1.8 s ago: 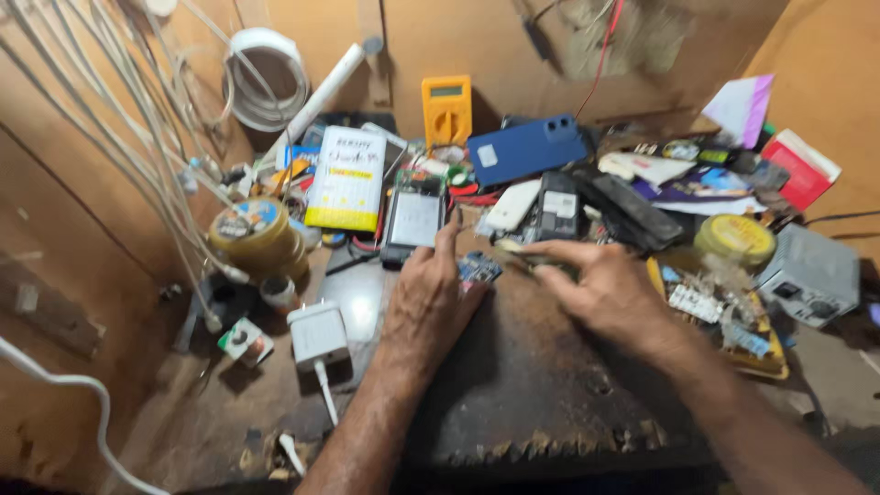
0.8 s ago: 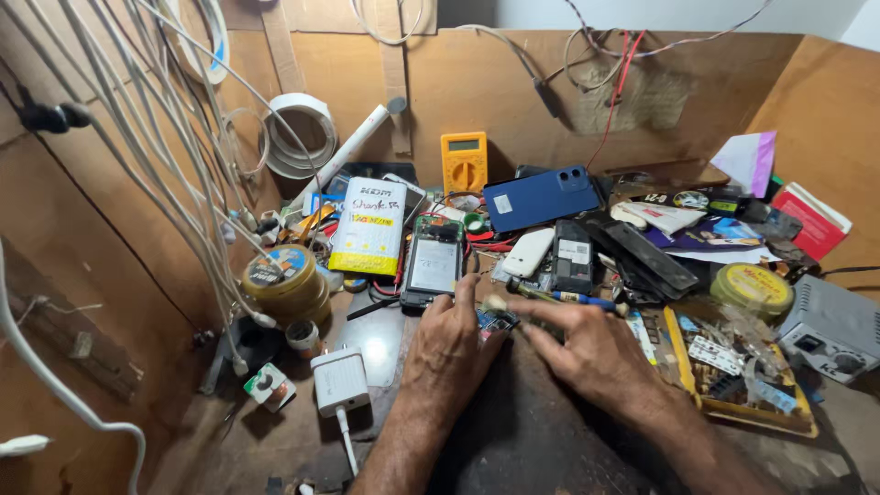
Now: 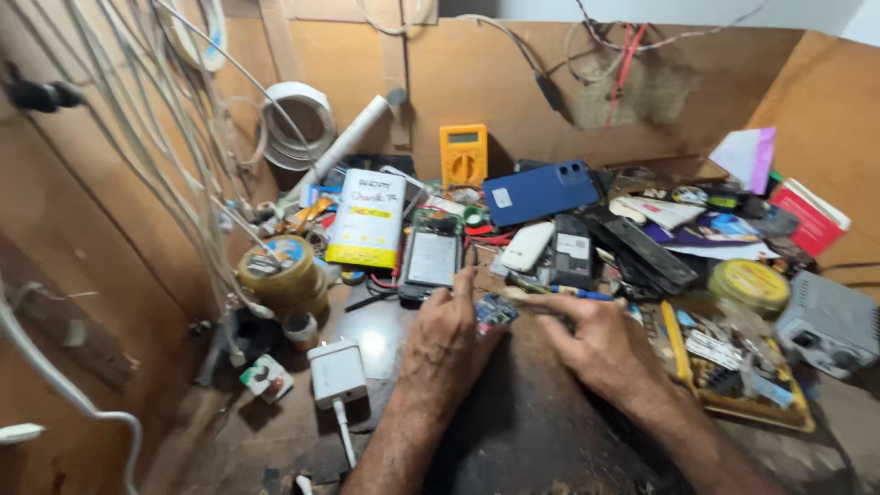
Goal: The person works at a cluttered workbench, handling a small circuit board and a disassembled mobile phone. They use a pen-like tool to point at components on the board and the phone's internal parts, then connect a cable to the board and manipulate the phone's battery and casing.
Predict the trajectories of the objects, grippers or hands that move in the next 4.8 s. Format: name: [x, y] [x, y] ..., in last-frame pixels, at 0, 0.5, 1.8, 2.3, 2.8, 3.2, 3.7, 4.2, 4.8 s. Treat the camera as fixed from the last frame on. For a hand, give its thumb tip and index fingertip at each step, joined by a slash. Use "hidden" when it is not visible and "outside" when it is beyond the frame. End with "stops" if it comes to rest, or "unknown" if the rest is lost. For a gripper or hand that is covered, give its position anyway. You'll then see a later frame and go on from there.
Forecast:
green and white toothbrush: [561, 316] [558, 322] [549, 333] [567, 313] [551, 306] [544, 321] [541, 323] [544, 321] [549, 315]
right hand: [544, 323]/[532, 297] [543, 330]/[529, 305] [529, 347]/[519, 317] [547, 320]/[537, 297] [540, 317]/[529, 292] [531, 327]/[522, 303] [516, 326]/[512, 302] [522, 326]/[518, 304] [528, 318]/[525, 297]

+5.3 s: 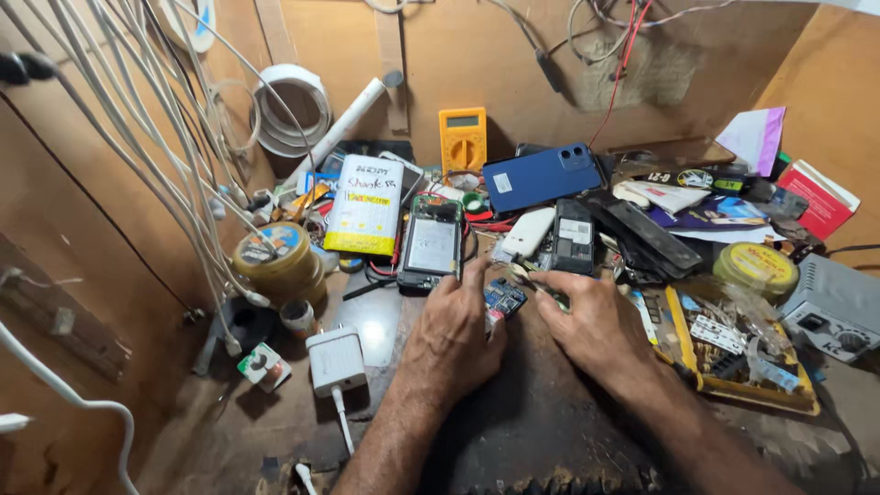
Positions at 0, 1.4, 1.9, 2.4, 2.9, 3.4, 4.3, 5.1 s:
green and white toothbrush: [557, 298] [568, 338] [573, 310] [565, 311] [570, 333] [574, 321] [560, 308] [564, 304]
right hand: [537, 300]/[532, 282] [542, 344]/[531, 309] [553, 311]/[549, 290] [550, 313]/[541, 288] [551, 339]/[541, 310] [553, 326]/[547, 301] [546, 314]/[536, 288] [542, 307]/[533, 287]

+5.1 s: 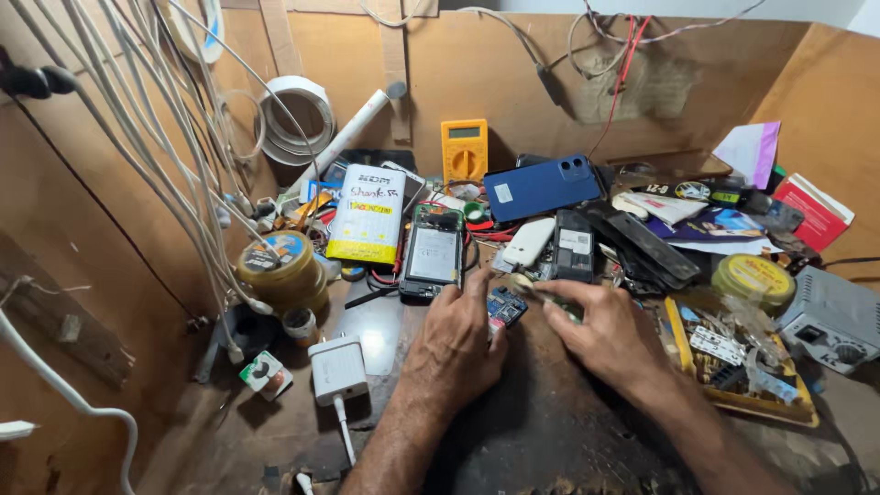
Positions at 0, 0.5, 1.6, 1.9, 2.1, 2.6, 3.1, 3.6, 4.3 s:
green and white toothbrush: [567, 308] [552, 309] [542, 316] [554, 320] [538, 319] [582, 339] [553, 337] [584, 315] [580, 329]
right hand: [545, 312]/[536, 291] [528, 319]/[526, 301] [530, 326]/[522, 301] [538, 325]/[530, 301] [524, 326]/[514, 301] [546, 335]/[535, 313] [535, 340]/[521, 309] [553, 316]/[551, 297] [569, 328]/[568, 299]

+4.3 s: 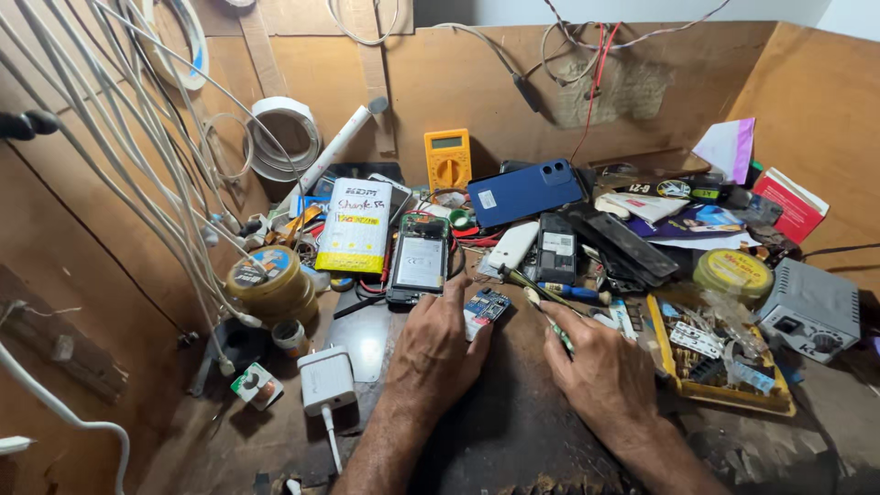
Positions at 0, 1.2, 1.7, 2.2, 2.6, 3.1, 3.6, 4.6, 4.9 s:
small phone circuit board with screen and keypad: [481, 311] [469, 295] [485, 322] [487, 324] [497, 330] [506, 323] [498, 321] [483, 329] [486, 326]
green and white toothbrush: [561, 334] [576, 321] [570, 290] [550, 314] [548, 321] [554, 326] [556, 335] [503, 306] [503, 306]
left hand: [484, 328]/[466, 275] [451, 288]/[455, 292] [469, 310]/[474, 322] [470, 311]/[478, 321] [446, 285]/[477, 307] [444, 300]/[468, 292] [444, 293]/[471, 276] [445, 281]/[481, 263] [449, 281]/[477, 259]
right hand: [551, 334]/[549, 305] [544, 322]/[553, 295] [525, 329]/[522, 290] [520, 323]/[529, 274] [511, 356]/[522, 296] [515, 351]/[537, 303] [500, 360]/[518, 323] [470, 325]/[469, 276] [468, 311]/[478, 275]

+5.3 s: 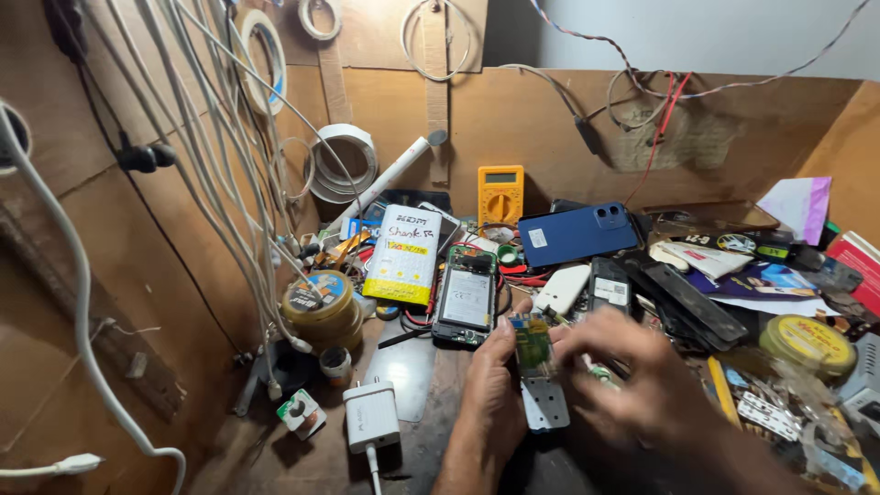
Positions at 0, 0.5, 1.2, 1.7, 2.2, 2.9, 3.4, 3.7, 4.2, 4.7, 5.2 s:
small phone circuit board with screen and keypad: [539, 374] [542, 368] [540, 372] [536, 367] [549, 339] [550, 344] stops
left hand: [503, 317]/[530, 297] [505, 317]/[533, 300] [503, 319]/[530, 302] [486, 316]/[531, 309] [540, 347]/[538, 307] stops
right hand: [565, 383]/[562, 359] [570, 431]/[573, 410] [569, 441]/[574, 417] [556, 382]/[554, 367] [582, 337]/[586, 329] [573, 340]/[570, 325] [578, 338]/[579, 326] [576, 345]/[582, 329] stops

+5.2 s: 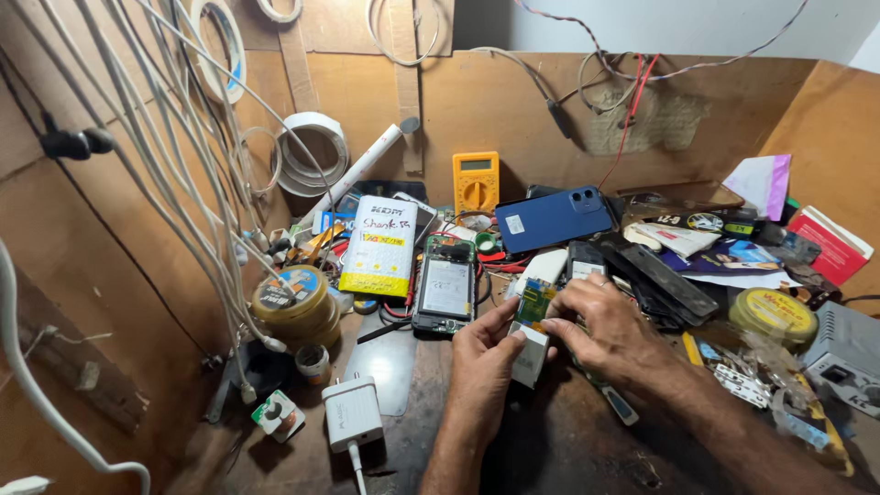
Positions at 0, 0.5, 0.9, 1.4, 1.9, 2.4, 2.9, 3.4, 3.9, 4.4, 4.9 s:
small phone circuit board with screen and keypad: [531, 331] [530, 333] [533, 328] [529, 329] [529, 330] [529, 326] [525, 327] [523, 325] [519, 324] [520, 326] [512, 322]
left hand: [522, 335]/[519, 298] [520, 335]/[520, 299] [524, 332]/[523, 297] [519, 332]/[518, 298] [520, 336]/[519, 300] [520, 332]/[519, 297] [513, 331]/[514, 294] [510, 328]/[512, 291] [505, 329]/[512, 294] [509, 335]/[510, 291] [482, 309]/[505, 297]
right hand: [550, 330]/[557, 321] [548, 318]/[558, 320] [549, 309]/[559, 310] [550, 308]/[554, 310] [538, 320]/[551, 316] [538, 310]/[553, 310] [538, 303]/[552, 295] [548, 292]/[552, 291] [550, 321]/[556, 305] [546, 319]/[538, 304] [540, 331]/[544, 310]

